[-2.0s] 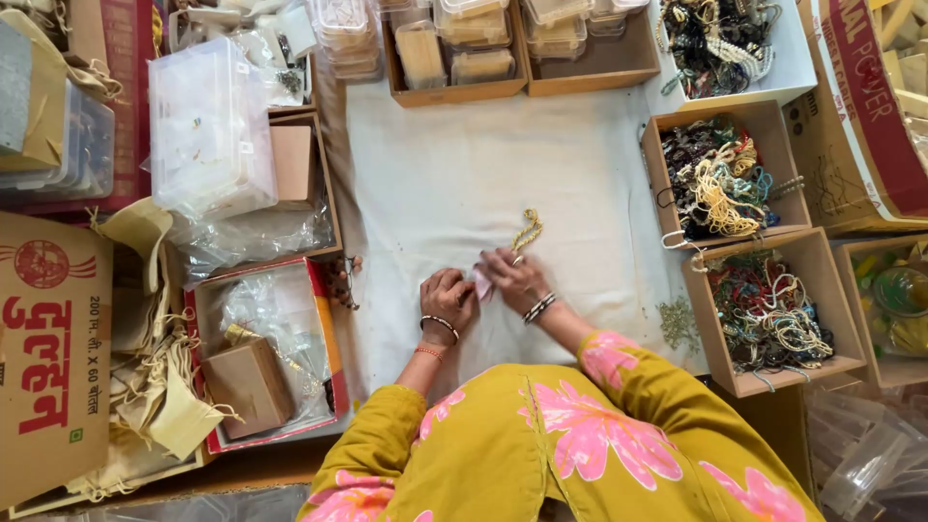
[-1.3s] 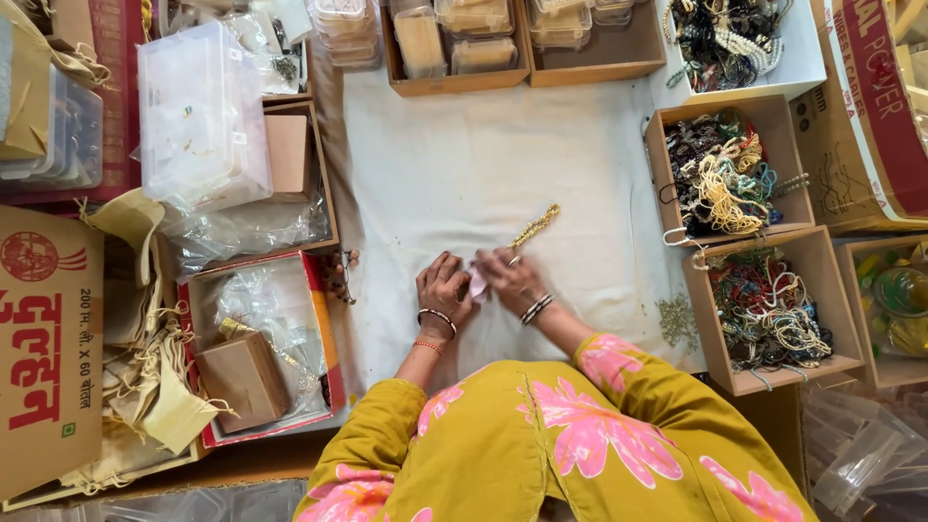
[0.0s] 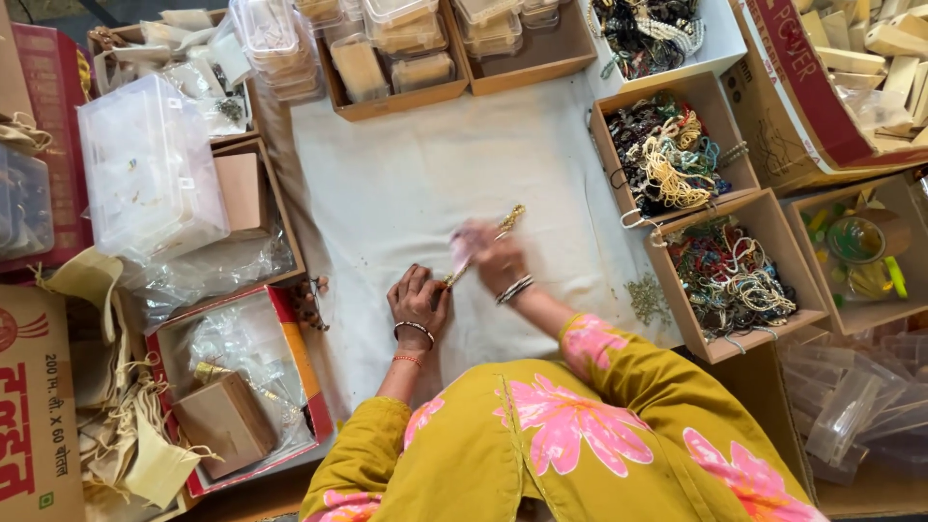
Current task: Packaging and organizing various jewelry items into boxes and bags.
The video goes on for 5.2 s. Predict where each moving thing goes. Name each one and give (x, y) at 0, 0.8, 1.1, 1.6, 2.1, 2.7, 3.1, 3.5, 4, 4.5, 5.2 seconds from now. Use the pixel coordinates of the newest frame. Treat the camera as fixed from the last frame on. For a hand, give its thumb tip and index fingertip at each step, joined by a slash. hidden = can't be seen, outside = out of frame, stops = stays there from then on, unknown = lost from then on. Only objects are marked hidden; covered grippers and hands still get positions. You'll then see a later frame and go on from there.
gold bead necklace: (473, 258) (488, 242) (466, 264) (490, 245) stops
pink cloth: (463, 248) (442, 284) (489, 232) (443, 294) (541, 225) (538, 247) (541, 251) (554, 242) stops
cream bead strands: (673, 168) (673, 168) (673, 168) (673, 168) (673, 168) (673, 168) (673, 168) (677, 162) (717, 143) (828, 109) (669, 144)
left hand: (445, 293)/(441, 288) (443, 292)/(437, 282) (441, 293)/(437, 287) (438, 290)/(434, 283) (443, 291)/(439, 286) (442, 290)/(437, 284) (442, 292)/(437, 285) (442, 296)/(427, 274) (449, 304)/(434, 284) stops
right hand: (472, 245)/(464, 234) (461, 279)/(443, 268) (500, 228)/(490, 215) (456, 279)/(441, 269) (557, 226)/(543, 211) (554, 260)/(545, 233) (554, 265)/(546, 238) (645, 188)/(637, 181) (746, 116)/(752, 116) (906, 45)/outside (681, 158)/(699, 132)

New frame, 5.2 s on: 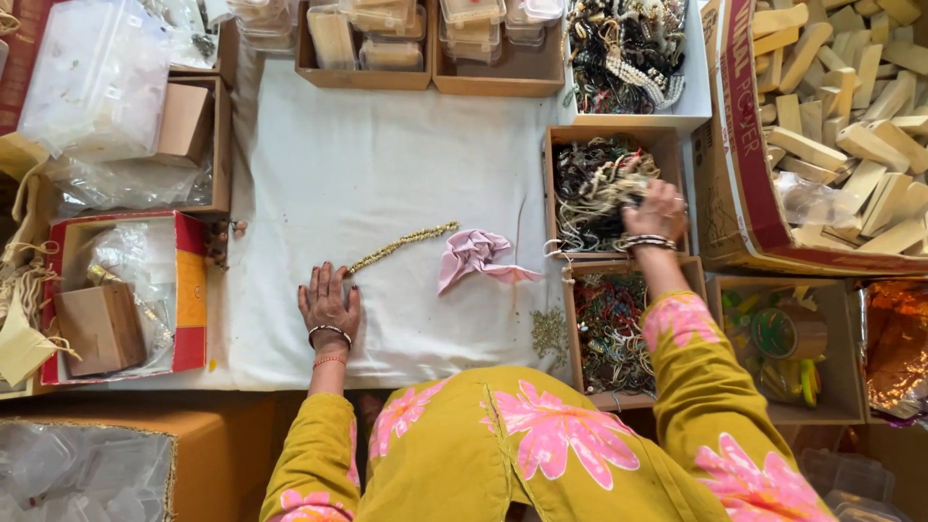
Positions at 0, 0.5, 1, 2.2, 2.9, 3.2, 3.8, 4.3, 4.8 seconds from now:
cream bead strands: (621, 190) (631, 184) (611, 186) (655, 167) (633, 180) (630, 178) (658, 166) (592, 191) (593, 194)
right hand: (633, 207)/(652, 184) (658, 181)/(670, 174) (622, 168)/(622, 171) (692, 114)/(703, 103) (567, 205)/(581, 185) (564, 208)/(577, 195) (702, 121)/(704, 130) (618, 175)/(624, 168) (484, 265)/(483, 239)

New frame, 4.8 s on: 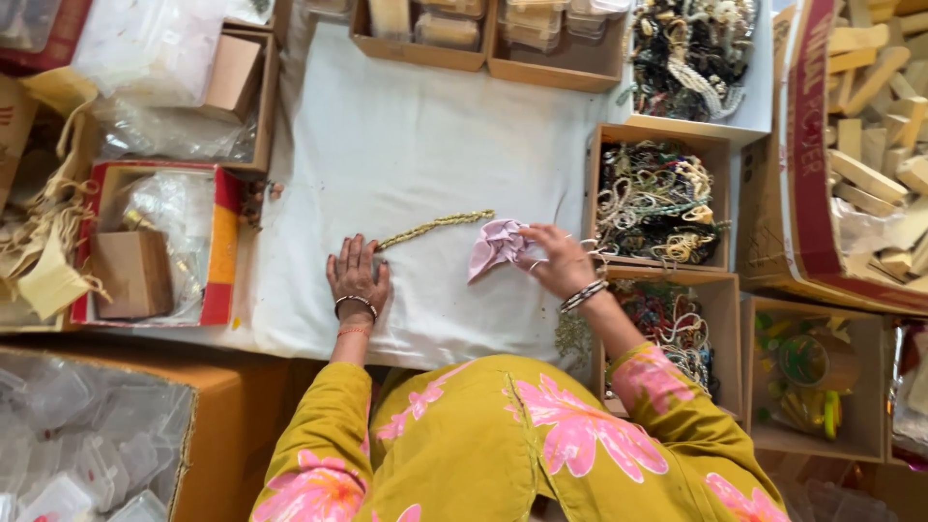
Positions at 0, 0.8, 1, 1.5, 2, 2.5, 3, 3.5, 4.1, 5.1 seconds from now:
gold bead necklace: (431, 225) (443, 221) (437, 221) (452, 214) (449, 223) (457, 222) (457, 222) (457, 222) (457, 222) (439, 237)
pink cloth: (497, 245) (394, 244) (461, 226) (388, 248) (484, 217) (486, 235) (484, 234) (486, 233) (477, 236) (490, 224)
beige drawstring pouch: (51, 283) (51, 283) (51, 283) (51, 283) (51, 283) (51, 283) (56, 270) (23, 251) (400, 252) (349, 231)
left hand: (382, 265)/(373, 241) (389, 280)/(376, 245) (388, 279)/(376, 243) (387, 281)/(377, 248) (384, 281)/(375, 246) (211, 221)/(204, 205) (77, 278)/(28, 271) (16, 271)/(9, 275) (379, 243)/(383, 239) (327, 241)/(326, 237)
right hand: (521, 257)/(524, 231) (420, 252)/(403, 242) (480, 224)/(468, 215) (415, 245)/(395, 239) (502, 234)/(490, 214) (502, 249)/(496, 227) (502, 250)/(496, 227) (509, 253)/(503, 227) (411, 267)/(419, 252) (436, 222)/(451, 195)

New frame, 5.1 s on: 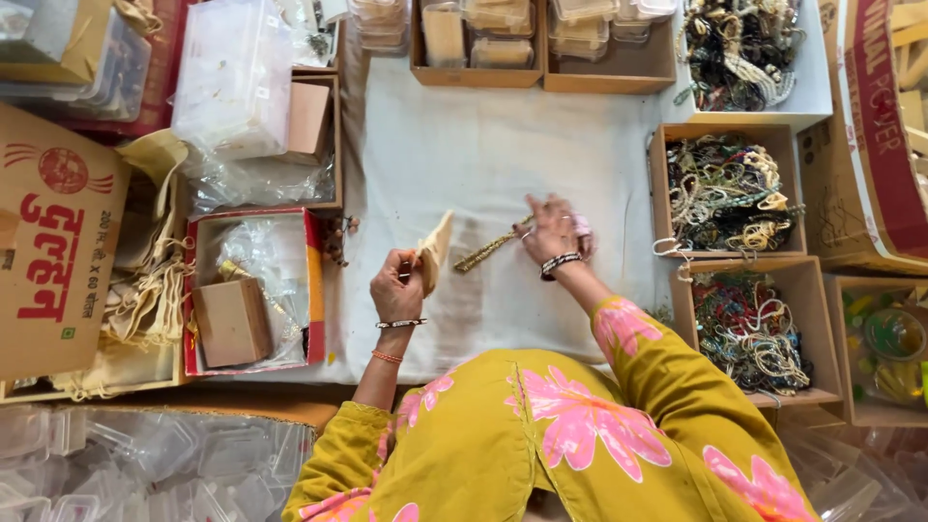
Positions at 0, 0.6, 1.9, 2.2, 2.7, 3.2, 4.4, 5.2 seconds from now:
gold bead necklace: (496, 245) (496, 263) (480, 282) hidden hidden hidden hidden hidden
beige drawstring pouch: (434, 249) (446, 251) (458, 267) (477, 272) (482, 289) (500, 275) (496, 275) (505, 278)
left hand: (419, 262)/(418, 257) (449, 278)/(454, 264) (472, 282)/(474, 255) (465, 282)/(477, 261) (457, 264)/(476, 242) (487, 283)/(491, 267) (480, 279)/(469, 250) (488, 283)/(487, 274)
right hand: (510, 232)/(521, 205) (511, 265)/(505, 255) (488, 284)/(470, 271) (494, 266)/(486, 253) (500, 292)/(488, 277) (510, 271)/(505, 260) (515, 271)/(508, 266) (525, 259)/(520, 261)

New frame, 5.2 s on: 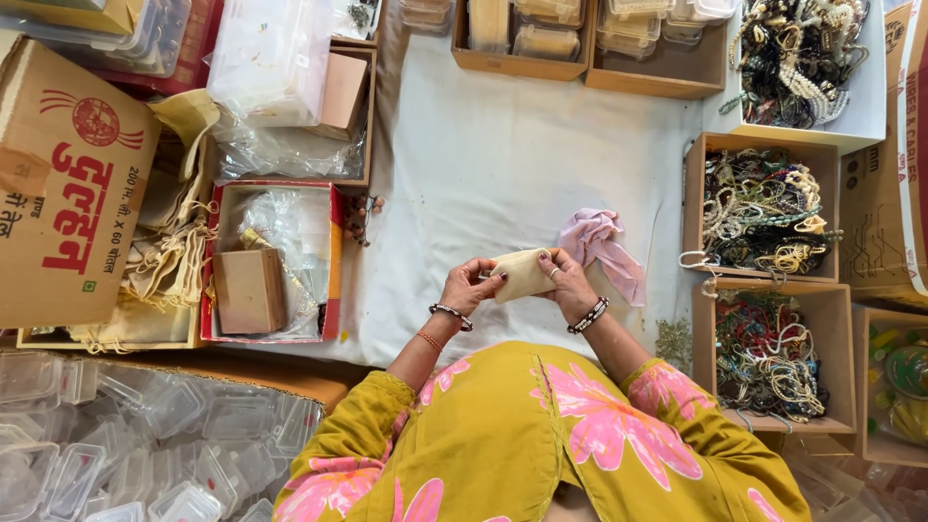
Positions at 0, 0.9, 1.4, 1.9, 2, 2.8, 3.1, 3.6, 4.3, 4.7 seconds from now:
pink cloth: (599, 246) (606, 239) (613, 242) (603, 244) (600, 246) (597, 248) (597, 251) (597, 250) (636, 245) (636, 245)
beige drawstring pouch: (521, 274) (495, 263) (500, 265) (482, 267) (482, 267) (482, 267) (482, 267) (482, 267) (475, 263) (533, 247)
clear plastic hinged case: hidden hidden hidden hidden hidden hidden hidden hidden (127, 348) (414, 224)
clear case with red sticker: outside outside outside outside outside outside outside outside (114, 504) (114, 504)
clear case with red sticker: (184, 506) (184, 506) (184, 506) (184, 506) (184, 506) (184, 506) (185, 514) (209, 447) stops
left hand: (503, 277)/(502, 269) (480, 256)/(470, 245) (501, 285)/(499, 246) (346, 258)/(339, 241) (271, 276)/(265, 264) outside outside (203, 492)/(154, 502) (95, 378)/(55, 348) (383, 232)/(378, 205)
right hand: (542, 256)/(536, 259) (566, 255)/(562, 237) (600, 250)/(597, 229) (597, 250)/(593, 229) (595, 252)/(592, 229) (596, 251)/(593, 230) (594, 253)/(591, 231) (590, 255)/(589, 232) (483, 283)/(475, 247) (540, 259)/(529, 236)

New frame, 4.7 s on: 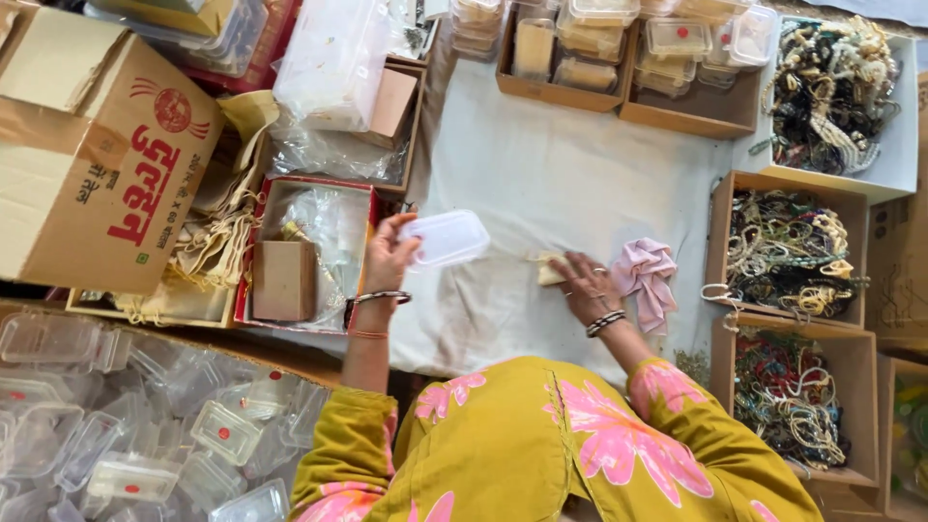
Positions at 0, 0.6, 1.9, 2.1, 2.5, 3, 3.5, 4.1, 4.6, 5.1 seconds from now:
pink cloth: (647, 278) (647, 278) (647, 278) (685, 257) (662, 276) stops
beige drawstring pouch: (555, 271) (620, 274) (615, 269) (621, 265) (552, 302) (524, 278) stops
clear plastic hinged case: (444, 238) (514, 278) (516, 269) (517, 272) (522, 258) (522, 258) (529, 269) stops
left hand: (415, 242)/(412, 217) (492, 260)/(500, 250) (502, 282)/(508, 254) (497, 281)/(500, 259) (527, 294)/(526, 269) (504, 285)/(500, 268) (494, 293)/(494, 269) (508, 289)/(505, 278) stops
right hand: (561, 284)/(553, 260) (549, 284)/(548, 260) (617, 290)/(622, 267) (628, 275)/(629, 262) (558, 294)/(544, 286) (543, 281)/(541, 260) (540, 285)/(541, 260) (538, 290)/(536, 280) (545, 300)/(544, 294) (540, 302)/(542, 295)

